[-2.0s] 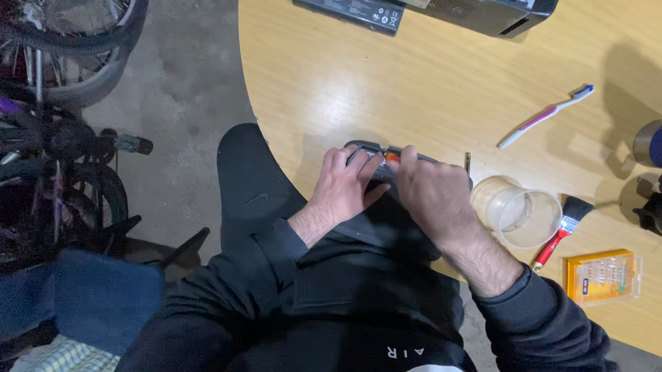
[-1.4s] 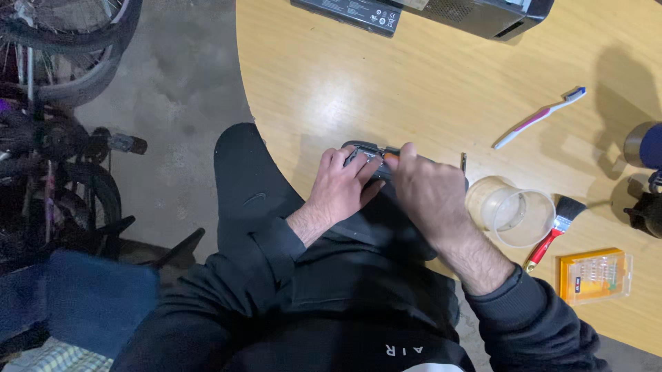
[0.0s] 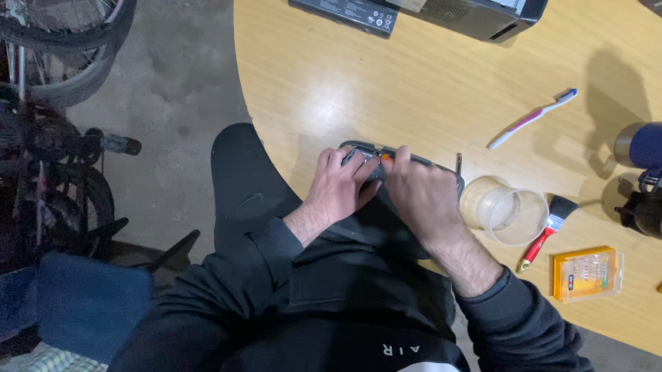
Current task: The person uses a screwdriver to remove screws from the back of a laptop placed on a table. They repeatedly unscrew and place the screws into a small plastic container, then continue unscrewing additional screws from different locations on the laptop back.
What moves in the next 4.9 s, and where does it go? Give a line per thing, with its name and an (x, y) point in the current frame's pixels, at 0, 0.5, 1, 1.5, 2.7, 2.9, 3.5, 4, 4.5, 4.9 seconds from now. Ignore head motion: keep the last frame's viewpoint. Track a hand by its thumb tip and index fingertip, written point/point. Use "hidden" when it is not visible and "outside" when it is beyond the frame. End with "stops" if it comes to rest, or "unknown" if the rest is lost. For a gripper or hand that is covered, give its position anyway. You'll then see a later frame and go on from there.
orange-handled screwdriver: (387, 158) (388, 159) (385, 156) (445, 190) (439, 198) (452, 198) stops
left hand: (376, 183)/(376, 160) (377, 183)/(376, 159) (376, 185)/(376, 160) (389, 205)/(390, 177) (390, 230)/(402, 185) (398, 201)/(399, 185) (410, 191)/(411, 186) (408, 190)/(409, 188) (410, 193)/(411, 185) (406, 187)/(408, 186)
right hand: (388, 166)/(403, 165) (390, 165)/(404, 161) (384, 161)/(402, 157) (442, 190)/(447, 181) (426, 192)/(439, 191) (444, 191)/(454, 190) (442, 191)/(455, 188) stops

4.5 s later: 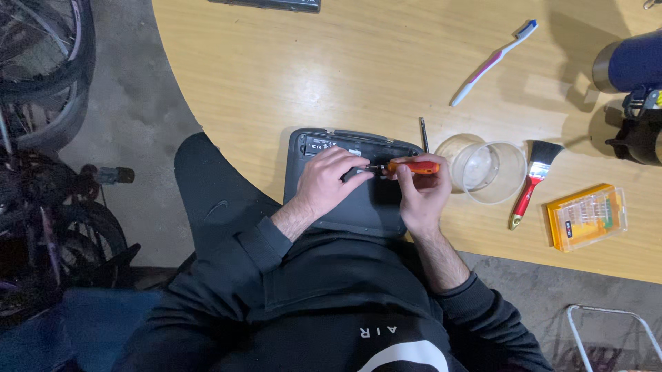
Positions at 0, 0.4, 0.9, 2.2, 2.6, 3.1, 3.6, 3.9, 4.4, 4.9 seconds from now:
left hand: (369, 171)/(368, 163) (364, 166)/(366, 165) (365, 166)/(367, 165) (367, 171)/(369, 161) (387, 185)/(384, 159) (389, 187)/(385, 152) (386, 175)/(380, 152) (377, 160)/(377, 148) (376, 158)/(375, 156) (377, 158)/(375, 158)

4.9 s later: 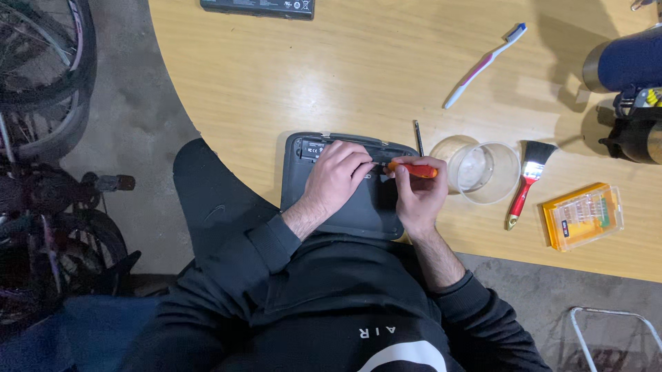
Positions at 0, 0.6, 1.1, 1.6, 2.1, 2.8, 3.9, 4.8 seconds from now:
orange-handled screwdriver: (410, 169) (411, 168) (409, 166) (399, 158) stops
left hand: (371, 161)/(370, 162) (378, 176)/(373, 163) (382, 185)/(379, 158) stops
right hand: (400, 164)/(416, 162) (402, 162)/(416, 162) (400, 159)/(412, 158) (395, 159)/(399, 158) (392, 161)/(401, 158) (398, 160)/(414, 164) (401, 162)/(421, 169) (398, 159)/(420, 163)

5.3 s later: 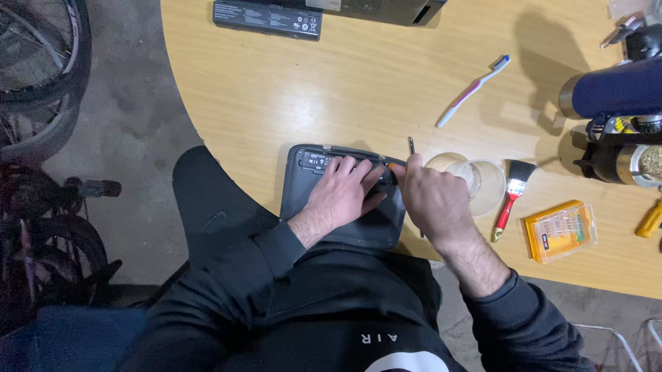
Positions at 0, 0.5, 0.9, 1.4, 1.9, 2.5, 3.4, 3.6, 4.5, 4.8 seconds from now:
orange-handled screwdriver: (393, 167) (394, 167) (393, 168) (393, 169) (408, 196) (478, 236) (514, 214) (508, 208) (521, 224) (514, 219)
left hand: (383, 197)/(379, 169) (382, 197)/(381, 170) (382, 198)/(381, 171) (383, 198)/(380, 169) (382, 198)/(383, 166) (366, 217)/(373, 195) (355, 246)/(348, 249) (342, 223)/(336, 229) (351, 213)/(347, 217) (352, 213)/(348, 217)
right hand: (399, 169)/(415, 179) (395, 175)/(409, 174) (394, 170)/(410, 175) (393, 171)/(407, 173) (399, 200)/(410, 191) (484, 235)/(477, 232) (508, 212)/(516, 207) (501, 205)/(509, 201) (516, 220)/(525, 221) (510, 214)/(518, 215)

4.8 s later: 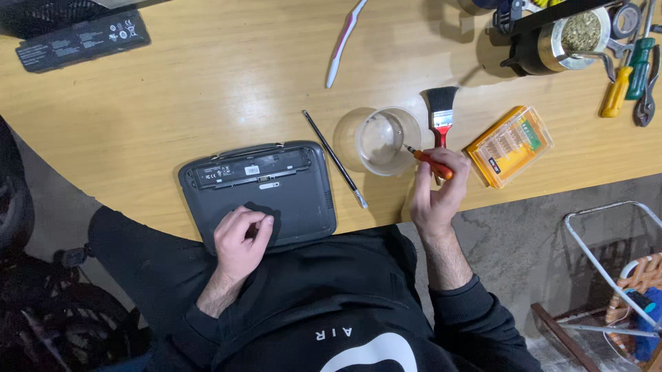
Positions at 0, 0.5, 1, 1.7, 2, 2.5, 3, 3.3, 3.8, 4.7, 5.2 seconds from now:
orange-handled screwdriver: (431, 162) (419, 162) (412, 157) (337, 193) (329, 204) (319, 203) (307, 204) (305, 205) (305, 205) (231, 164) (220, 170)
left hand: (269, 215)/(266, 221) (271, 216)/(268, 221) (271, 217)/(267, 222) (262, 210)/(266, 210) (264, 217)/(268, 211) (269, 225)/(262, 212) (265, 222)/(259, 213) (261, 223)/(260, 220) (262, 222)/(261, 221) (209, 211)/(192, 193) (213, 213)/(189, 188)
right hand: (426, 159)/(434, 157) (412, 158)/(416, 157) (411, 158)/(412, 151) (338, 193)/(343, 186) (327, 201)/(333, 195) (314, 204)/(324, 194) (304, 202)/(311, 193) (302, 203)/(309, 196) (300, 204)/(307, 197) (219, 168)/(229, 155) (210, 173)/(218, 163)

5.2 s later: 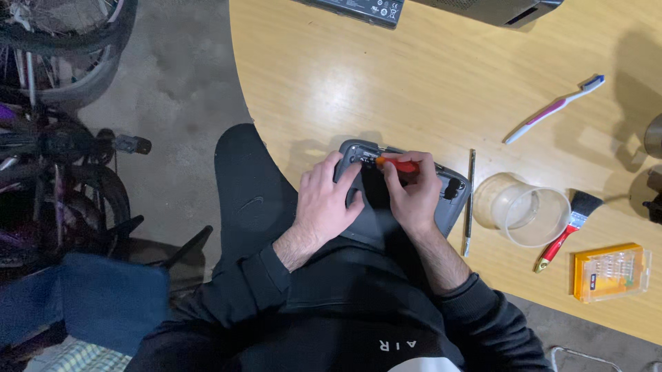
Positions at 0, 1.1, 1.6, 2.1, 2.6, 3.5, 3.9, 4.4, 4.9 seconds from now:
orange-handled screwdriver: (397, 164) (393, 166) (385, 166) (363, 159) stops
left hand: (357, 193)/(359, 163) (370, 199)/(359, 162) (366, 200)/(358, 161) (373, 201)/(356, 164) stops
right hand: (386, 162)/(400, 158) (381, 163)/(393, 160) (378, 167)/(381, 160) (367, 157)/(375, 159) (364, 160)/(378, 156) (371, 160)/(383, 158) (369, 161)/(386, 169) (372, 163)/(384, 159) (371, 162)/(384, 162)

